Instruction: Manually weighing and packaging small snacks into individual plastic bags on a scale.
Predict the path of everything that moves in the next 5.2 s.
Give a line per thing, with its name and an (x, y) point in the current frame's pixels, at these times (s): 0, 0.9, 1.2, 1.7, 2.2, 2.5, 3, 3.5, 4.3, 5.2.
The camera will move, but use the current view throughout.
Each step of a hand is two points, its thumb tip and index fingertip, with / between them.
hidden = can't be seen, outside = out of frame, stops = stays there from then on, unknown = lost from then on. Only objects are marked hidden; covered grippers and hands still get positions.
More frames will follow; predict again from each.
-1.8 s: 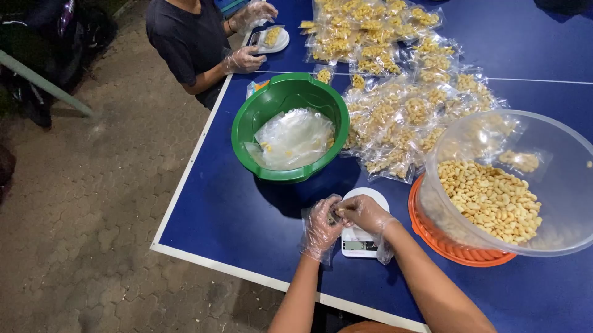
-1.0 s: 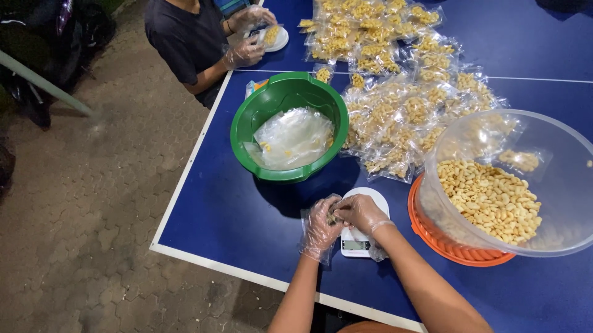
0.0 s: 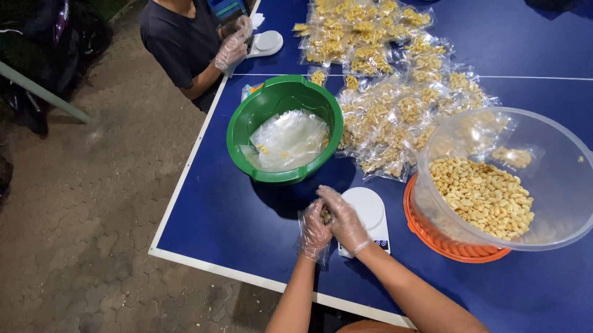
small clear plastic snack bag: (326, 216) (329, 217) (328, 217) (327, 217) (326, 227) stops
left hand: (339, 211)/(326, 199) (343, 212)/(336, 201) (343, 212)/(335, 201) (341, 212)/(334, 200) (342, 222)/(334, 210) (342, 224)/(333, 209) (341, 227)/(336, 213) (341, 227)/(333, 215) (341, 222)/(325, 201) (343, 223)/(331, 203)
right hand: (334, 210)/(319, 193) (452, 155)/(458, 169) (480, 220)/(443, 215) (462, 181)/(470, 185) (405, 200)/(395, 189) (336, 227)/(332, 223) (332, 225)/(334, 224) (333, 225)/(335, 222) (446, 185)/(438, 173) (437, 207)/(431, 196)

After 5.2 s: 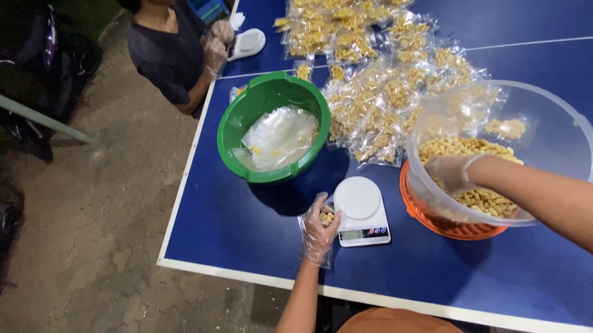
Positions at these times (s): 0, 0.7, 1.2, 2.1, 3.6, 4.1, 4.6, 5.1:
small clear plastic snack bag: (326, 217) (327, 225) (332, 239) (326, 220) (357, 267) (360, 256) (353, 243) (352, 228)
left hand: (341, 212)/(327, 193) (342, 218)/(332, 210) (346, 233)/(336, 225) (337, 211)/(330, 205) (376, 277)/(380, 263) (381, 262)/(383, 243) (377, 258)/(368, 207) (379, 238)/(349, 183)
right hand: (433, 186)/(427, 175) (447, 174)/(445, 173) (450, 188)/(434, 174) (446, 167)/(445, 176) (367, 267)/(360, 275) (374, 252)/(361, 255) (356, 278)/(357, 261) (356, 239)/(358, 231)

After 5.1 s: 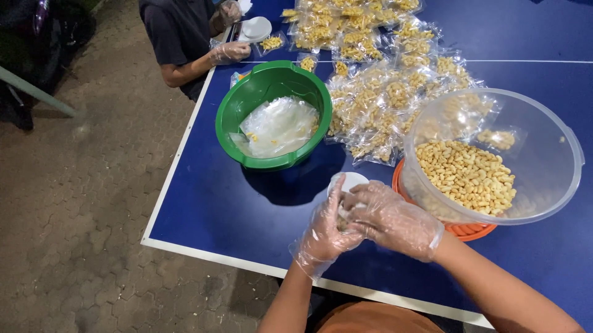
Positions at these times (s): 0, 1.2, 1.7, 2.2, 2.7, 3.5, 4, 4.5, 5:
small clear plastic snack bag: (344, 218) (360, 182) (362, 188) (342, 191) stops
left hand: (369, 230)/(345, 174) (356, 162)/(355, 159) (355, 165)/(354, 164) (329, 178)/(329, 177) (326, 188)/(322, 182) (314, 173)/(318, 166) (309, 184)/(313, 182) (312, 182)/(315, 182) (314, 183)/(316, 182)
right hand: (347, 228)/(349, 221) (358, 166)/(361, 159) (357, 170)/(361, 167) (419, 153)/(421, 131) (473, 208)/(456, 200) (464, 202)/(449, 189) (474, 201)/(468, 201) (465, 200)/(454, 195) (482, 202)/(473, 205)

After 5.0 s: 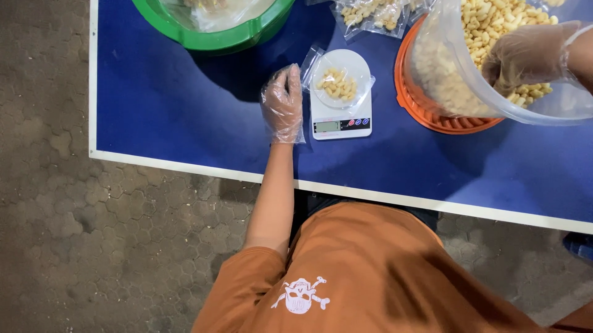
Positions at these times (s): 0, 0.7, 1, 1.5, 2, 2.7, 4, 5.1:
small clear plastic snack bag: (335, 82) (335, 82) (328, 89) (327, 147) (334, 128) (329, 94) (338, 159) (292, 120)
left hand: (293, 71)/(295, 69) (301, 72)/(301, 76) (294, 80)/(296, 81) (303, 114)/(305, 123) (365, 147)/(321, 87) (366, 109)/(338, 56) (362, 177)/(372, 137) (308, 117)/(292, 104)
right hand: (511, 87)/(496, 92) (506, 84)/(487, 93) outside (349, 151)/(353, 124) (337, 134)/(339, 117) (362, 111)/(337, 88) (366, 163)/(344, 170) (502, 90)/(487, 106)

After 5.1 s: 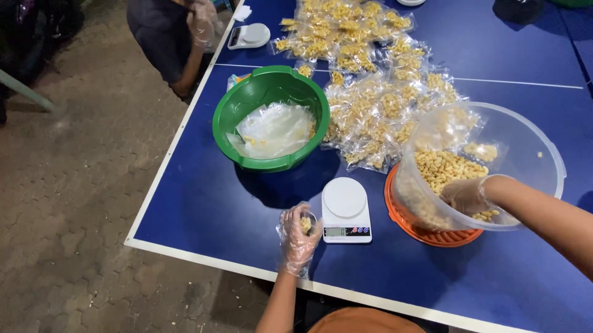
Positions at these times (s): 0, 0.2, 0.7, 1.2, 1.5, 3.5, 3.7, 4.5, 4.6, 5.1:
small clear plastic snack bag: (307, 224) (307, 216) (328, 188) (358, 185) (377, 187) (277, 222) (244, 235) (248, 231) (250, 228) (315, 232)
left hand: (320, 221)/(309, 210) (324, 213)/(310, 202) (347, 187)/(334, 175) (381, 185)/(369, 168) (399, 189)/(387, 165) (287, 214)/(278, 204) (250, 228)/(241, 221) (251, 225)/(246, 224) (258, 224)/(252, 220) (330, 234)/(323, 217)
right hand: (461, 210)/(455, 221) (465, 203)/(457, 212) (461, 173)/(459, 184) (424, 150)/(424, 138) (395, 177)/(384, 166) unknown

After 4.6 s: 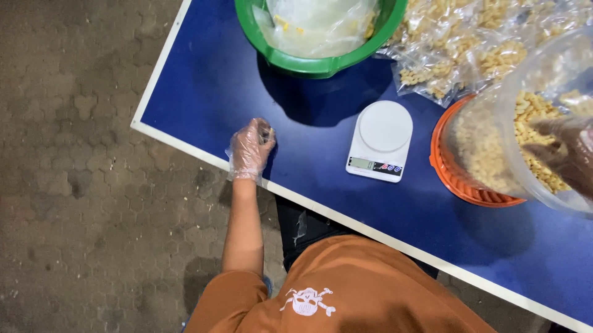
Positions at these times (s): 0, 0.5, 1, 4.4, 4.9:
small clear plastic snack bag: (264, 135) (337, 157) (358, 164) (400, 157) (381, 174)
left hand: (273, 132)/(267, 127) (353, 163)/(351, 142) (381, 177)/(375, 152) (412, 177)/(411, 138) (397, 186)/(386, 152)
right hand: (521, 147)/(533, 124) (386, 182)/(380, 166) (386, 171)/(385, 163) (390, 210)/(399, 163) (380, 168)/(394, 153)

